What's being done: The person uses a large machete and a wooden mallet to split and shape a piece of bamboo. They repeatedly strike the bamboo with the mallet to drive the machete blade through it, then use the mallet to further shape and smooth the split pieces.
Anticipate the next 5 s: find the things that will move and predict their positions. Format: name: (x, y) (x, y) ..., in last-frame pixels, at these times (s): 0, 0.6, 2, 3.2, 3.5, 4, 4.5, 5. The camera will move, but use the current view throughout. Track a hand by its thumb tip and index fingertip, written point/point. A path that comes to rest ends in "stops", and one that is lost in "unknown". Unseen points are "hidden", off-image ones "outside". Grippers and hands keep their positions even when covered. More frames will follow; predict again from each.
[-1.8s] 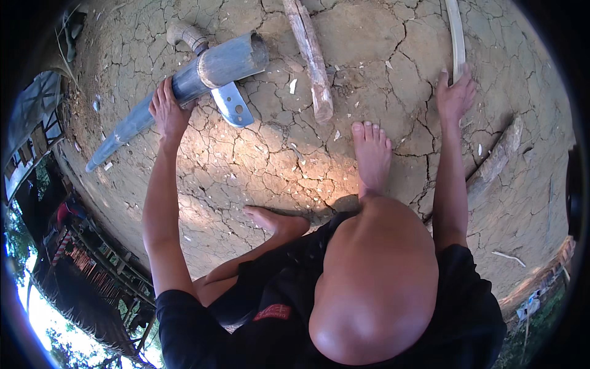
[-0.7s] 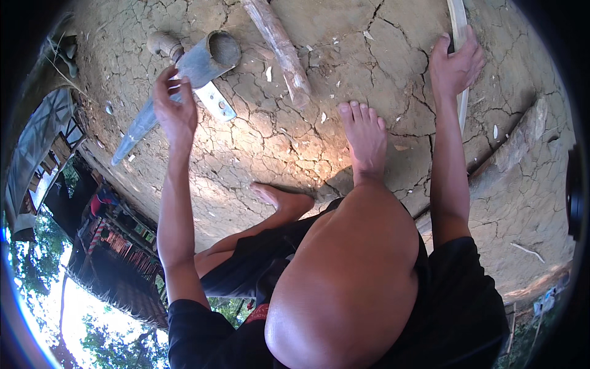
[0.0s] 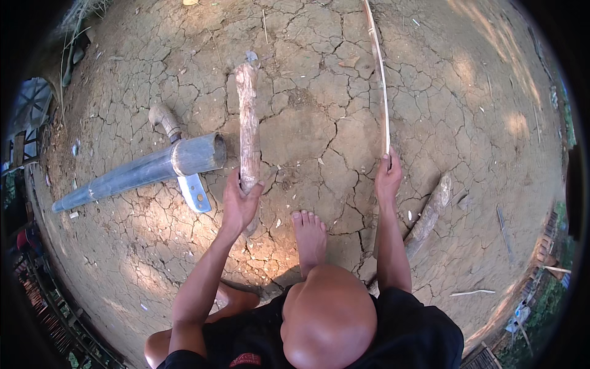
wooden club mallet: (249, 143) (144, 130) (210, 216) (222, 210) (221, 213) (225, 215) (227, 219) (228, 219)
long flat bamboo strip: (385, 120) (334, 119) (250, 187) (246, 194) (248, 191) (243, 192) (252, 193) (247, 195)
left hand: (259, 183)/(243, 167) (160, 171)/(154, 148) (231, 259)/(226, 240) (245, 245)/(240, 222) (244, 246)/(239, 225) (247, 249)/(246, 226) (245, 253)/(244, 228) (247, 252)/(248, 230)
right hand: (381, 156)/(388, 147) (342, 129)/(335, 125) (258, 218)/(260, 220) (254, 227)/(253, 215) (261, 237)/(259, 225) (257, 242)/(254, 234) (266, 235)/(271, 217) (254, 238)/(264, 222)

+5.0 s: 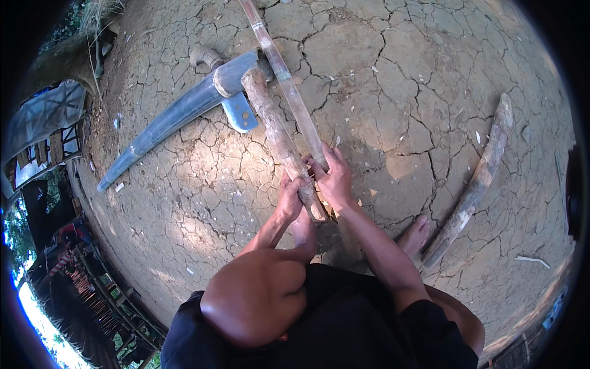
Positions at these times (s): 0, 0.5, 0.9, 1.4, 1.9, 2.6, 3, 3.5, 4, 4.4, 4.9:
wooden club mallet: (281, 143) (293, 138) (305, 124) (480, 9) (406, 44) (399, 47) (400, 50) (340, 84) (308, 97) (309, 90) (320, 71)
long flat bamboo strip: (301, 113) (299, 124) (294, 115) (308, 102) (269, 90) (278, 116) (278, 118) (278, 112) (278, 111) (278, 108) (276, 113)
left hand: (304, 182)/(305, 158) (314, 178)/(311, 158) (310, 173)/(304, 151) (313, 104)/(318, 109) (274, 66)/(277, 80) (286, 128)/(279, 139) (287, 135)/(280, 145) (289, 136)/(286, 147) stops
right hand: (312, 162)/(322, 143) (315, 165)/(312, 148) (302, 139)/(312, 133) outside (406, 59)/(411, 47) (399, 63)/(405, 55) (398, 61)/(402, 59) (327, 89)/(328, 97) (309, 103)/(318, 106) (304, 102)/(317, 97) (309, 80)/(320, 79)

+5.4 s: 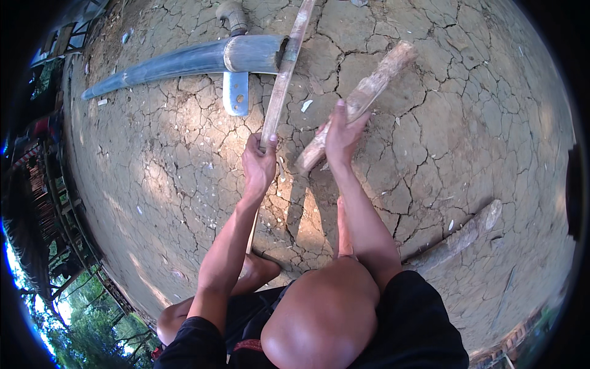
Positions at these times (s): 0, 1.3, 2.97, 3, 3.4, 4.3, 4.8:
wooden club mallet: (357, 103) (286, 133) (321, 92) (307, 98) (308, 110) (318, 121) (293, 139)
long flat bamboo strip: (275, 109) (264, 105) (280, 98) (278, 98) (265, 104) (261, 105) (251, 110)
left hand: (277, 134)/(268, 142) (266, 127)/(257, 133) (285, 131)/(279, 139) (284, 131)/(279, 140) (273, 131)/(267, 139) (266, 134)/(263, 147) (260, 138)/(256, 149)
right hand: (328, 103)/(336, 107) (281, 140)/(289, 138) (309, 96)/(321, 94) (303, 105)/(314, 101) (298, 117)/(309, 111) (294, 134)/(305, 131) (287, 153)/(297, 146)

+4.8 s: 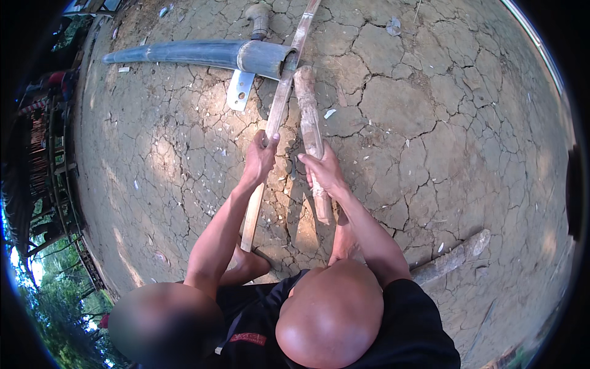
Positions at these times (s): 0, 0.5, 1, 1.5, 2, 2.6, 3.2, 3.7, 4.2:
wooden club mallet: (313, 141) (322, 149) (359, 149) (345, 127) (367, 126) (395, 130) (365, 123) (327, 139) (325, 119)
long flat bamboo strip: (278, 106) (281, 113) (283, 114) (266, 107) (267, 103) (246, 98) (218, 85) (216, 92) (223, 100)
left hand: (282, 133)/(275, 143) (280, 172)/(263, 160) (275, 179)/(263, 175) (260, 170)/(248, 167) (249, 167)/(239, 162) (234, 159)/(225, 152) (217, 139)/(205, 145) (217, 138)/(207, 143) (224, 167)/(220, 166)
right hand: (305, 153)/(315, 148) (312, 164)/(318, 156) (364, 179)/(367, 159) (360, 153)/(365, 134) (369, 147)/(378, 131) (400, 155)/(409, 140) (368, 151)/(379, 134) (330, 164)/(342, 145) (328, 152)/(339, 131)

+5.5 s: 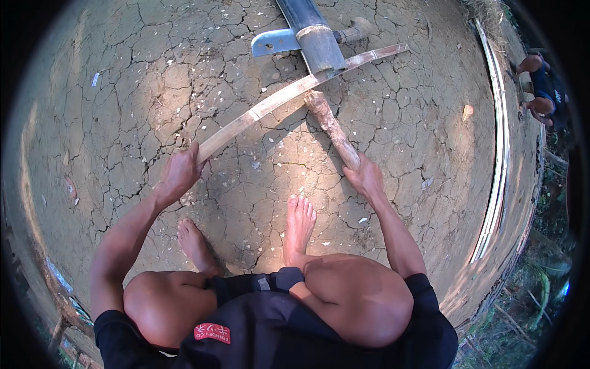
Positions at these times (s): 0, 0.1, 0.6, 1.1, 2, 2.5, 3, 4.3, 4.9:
machete with curved handle: (293, 39) (293, 39) (293, 39) (293, 39) (285, 41) (288, 45) (285, 40) (270, 0) (270, 0)
wooden club mallet: (341, 143) (350, 155) (353, 167) (372, 171) (366, 174) (366, 174) (366, 174) (358, 193) (340, 169)
long flat bamboo strip: (273, 101) (274, 102) (269, 96) (271, 96) (266, 108) (268, 122) (259, 114) (251, 84) (243, 51)
left hand: (206, 161)/(194, 156) (203, 161)/(192, 156) (192, 154)/(184, 148) (193, 153)/(184, 147) (191, 161)/(181, 155) (186, 171)/(180, 160) (168, 146)/(166, 138) (164, 126)/(161, 122) (159, 96)/(157, 93)
right hand: (347, 177)/(358, 166) (352, 186)/(362, 174) (351, 187)/(364, 176) (371, 188)/(384, 181) (349, 43)/(337, 25) (337, 43)/(337, 35) (336, 41)/(334, 35) (357, 225)/(363, 219) (338, 190)/(344, 194)

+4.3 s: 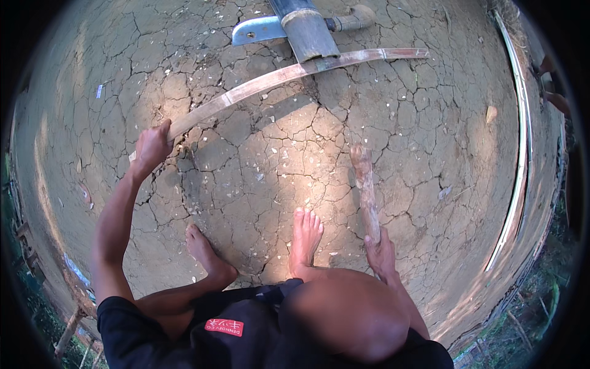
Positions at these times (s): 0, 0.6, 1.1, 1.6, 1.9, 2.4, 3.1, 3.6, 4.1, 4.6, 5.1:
wooden club mallet: (369, 205) (351, 178) (332, 142) (326, 129) (318, 116) (343, 157) outside (121, 328) (24, 145) hidden (149, 58)
long flat bamboo strip: (256, 86) (243, 51) (242, 54) (238, 45) (239, 41) (237, 39) (267, 31) stops
left hand: (167, 137)/(164, 133) (160, 107)/(158, 104) (158, 103)/(156, 100) (157, 95)/(154, 93) (155, 92)/(152, 89) (156, 96)/(148, 77) (42, 292)/(47, 293) unknown
right hand: (366, 238)/(374, 230) (349, 199)/(356, 202) (332, 170)/(343, 177) (325, 142)/(335, 148) (316, 131)/(327, 137) (347, 181)/(360, 189) outside (103, 328)/(114, 331) unknown

